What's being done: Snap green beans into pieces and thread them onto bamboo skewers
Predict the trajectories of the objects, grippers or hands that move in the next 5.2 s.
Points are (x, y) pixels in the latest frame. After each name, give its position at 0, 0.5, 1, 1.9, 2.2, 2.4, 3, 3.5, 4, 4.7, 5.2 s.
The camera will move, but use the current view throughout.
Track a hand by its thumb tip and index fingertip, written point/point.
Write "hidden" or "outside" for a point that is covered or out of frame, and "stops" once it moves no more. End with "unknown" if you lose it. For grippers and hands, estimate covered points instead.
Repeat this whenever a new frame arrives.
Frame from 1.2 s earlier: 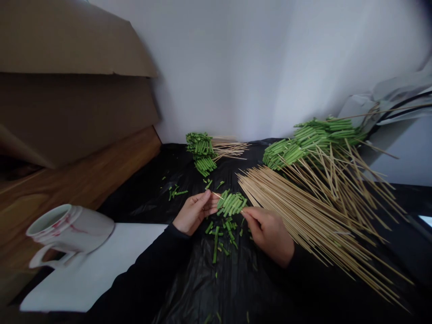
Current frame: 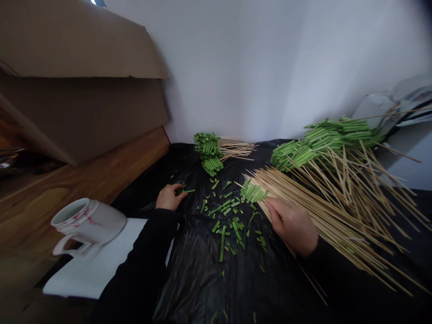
bamboo skewer with green bean pieces: (257, 194) (255, 195) (255, 195) (249, 199) (245, 202) (244, 204) (245, 204) (245, 206) stops
green bean piece: (188, 192) (190, 190) (199, 185) (215, 187) (227, 189) (225, 191) (223, 191) (225, 193) (225, 193) stops
left hand: (187, 192)/(184, 187) (188, 193)/(191, 192) (198, 187)/(200, 183) (216, 191)/(213, 191) (228, 195)/(226, 194) (224, 196)/(224, 194) (222, 194)/(223, 192) (223, 195)/(222, 193) (223, 194)/(223, 192) (225, 199)/(223, 195) (226, 197)/(224, 195)
right hand: (268, 205)/(262, 206) (268, 206)/(261, 205) (268, 206)/(261, 207) (265, 210)/(257, 211) (262, 213)/(253, 212) (261, 215)/(251, 216) (262, 216)/(252, 216) (262, 217)/(255, 222) (260, 216)/(251, 219) (257, 218)/(251, 225) (256, 217)/(252, 226)

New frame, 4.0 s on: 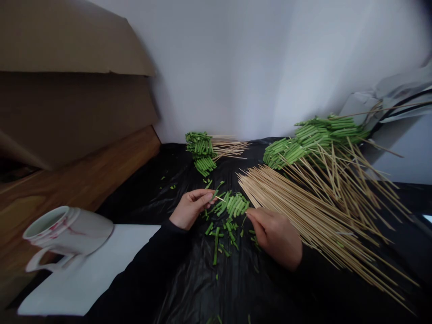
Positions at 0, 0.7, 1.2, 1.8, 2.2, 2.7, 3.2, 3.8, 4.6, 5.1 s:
bamboo skewer with green bean pieces: (237, 207) (237, 210) (236, 209) (235, 209) (235, 209) (240, 198) (238, 200) (238, 202) (236, 206) (235, 207)
green bean piece: hidden hidden hidden hidden hidden hidden hidden (202, 198) (211, 193) (212, 195)
left hand: (215, 196)/(215, 193) (218, 200)/(216, 197) (218, 198)/(217, 197) (220, 199)/(217, 198) (222, 201)/(219, 200) (200, 185)/(201, 184) (204, 198)/(209, 200) (202, 198)/(206, 199) (213, 196)/(212, 192) (214, 198)/(212, 193)

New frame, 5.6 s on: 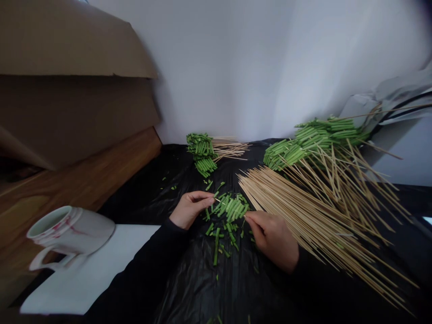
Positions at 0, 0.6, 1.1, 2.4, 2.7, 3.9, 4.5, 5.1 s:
bamboo skewer with green bean pieces: (236, 210) (234, 210) (234, 210) (244, 197) (244, 195) (234, 208) stops
green bean piece: hidden hidden hidden hidden (196, 210) (213, 196) stops
left hand: (216, 201)/(213, 197) (217, 198)/(216, 197) (219, 199)/(217, 199) (201, 214)/(194, 213) (197, 211)/(193, 212) (214, 200)/(213, 199) stops
right hand: (249, 218)/(244, 224) (248, 218)/(242, 225) (247, 218)/(242, 226) (258, 207)/(252, 211) (258, 206)/(252, 209) (249, 217)/(243, 222) stops

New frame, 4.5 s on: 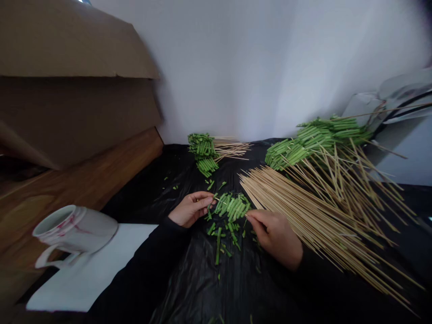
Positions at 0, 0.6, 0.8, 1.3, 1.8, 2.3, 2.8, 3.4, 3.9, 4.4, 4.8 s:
bamboo skewer with green bean pieces: (235, 208) (235, 209) (235, 209) (235, 209) (234, 212) (233, 213) (232, 213) (243, 194) (240, 197) (234, 206) (232, 208)
green bean piece: (214, 197) (214, 198) (214, 198) (215, 199) (217, 202) (217, 204) (218, 205) hidden hidden hidden hidden
green bean piece: hidden hidden hidden hidden hidden hidden hidden (208, 213) (208, 210) (209, 200) (210, 202)
left hand: (215, 200)/(214, 197) (215, 199)/(214, 197) (214, 200)/(213, 197) (215, 201)/(214, 198) (217, 203)/(216, 202) (218, 205)/(217, 203) (219, 206)/(218, 205) (212, 201)/(203, 210) (214, 204)/(210, 207) (211, 198)/(213, 194) (213, 200)/(213, 196)
right hand: (250, 218)/(245, 222) (250, 217)/(245, 222) (249, 218)/(244, 222) (249, 219)/(245, 225) (249, 220)/(246, 230) (248, 221)/(246, 232) (247, 221)/(243, 229) (259, 205)/(254, 210) (257, 210)/(250, 212) (251, 216)/(246, 221) (249, 219)/(245, 224)

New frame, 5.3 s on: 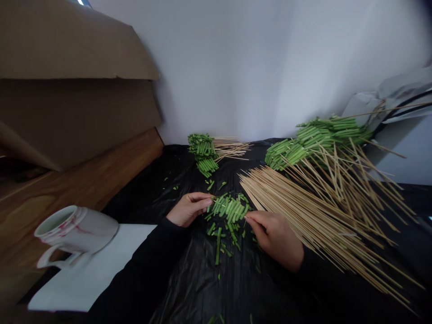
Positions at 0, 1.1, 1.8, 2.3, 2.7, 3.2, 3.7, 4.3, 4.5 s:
bamboo skewer with green bean pieces: (232, 210) (231, 212) (231, 210) (237, 191) (232, 198) (203, 117) (202, 135) hidden hidden
left hand: (214, 202)/(213, 198) (216, 204)/(214, 202) (216, 202)/(215, 200) (206, 184)/(209, 183) (224, 195)/(219, 198) (196, 118)/(192, 120) (195, 128)/(190, 128) (218, 178)/(217, 175) (218, 184)/(217, 180)
right hand: (249, 219)/(245, 226) (248, 220)/(244, 227) (248, 218)/(244, 227) (255, 204)/(249, 209) (255, 208)/(247, 205) (263, 206)/(252, 192) (262, 202)/(254, 189) (275, 191)/(268, 194) (281, 188)/(275, 190)

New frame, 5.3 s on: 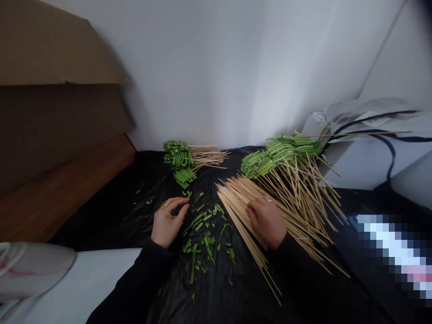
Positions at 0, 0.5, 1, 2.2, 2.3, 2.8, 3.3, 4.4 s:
bare bamboo skewer: hidden hidden hidden (230, 222) (231, 221) (240, 212) (240, 232) (240, 220)
left hand: (188, 206)/(190, 202) (188, 205)/(190, 202) (188, 205)/(190, 203) (205, 218)/(208, 217) (206, 218)/(207, 212) (191, 207)/(191, 204) (186, 209)/(183, 212) (208, 207)/(211, 206)
right hand: (250, 207)/(250, 212) (247, 212)/(248, 217) (250, 213)/(250, 218) (236, 226)/(226, 220) (238, 225)/(227, 218) (247, 215)/(235, 207) (233, 235)/(237, 242) (236, 226)/(238, 212)

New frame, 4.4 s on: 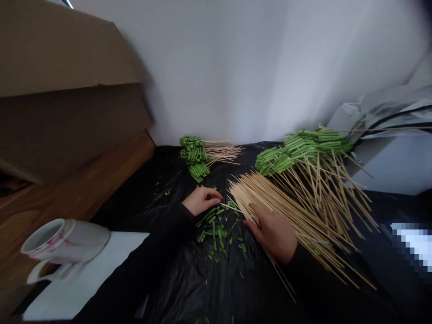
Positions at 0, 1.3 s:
left hand: (221, 201)/(223, 200) (226, 255)/(231, 212)
right hand: (248, 221)/(250, 208) (259, 216)/(256, 203)

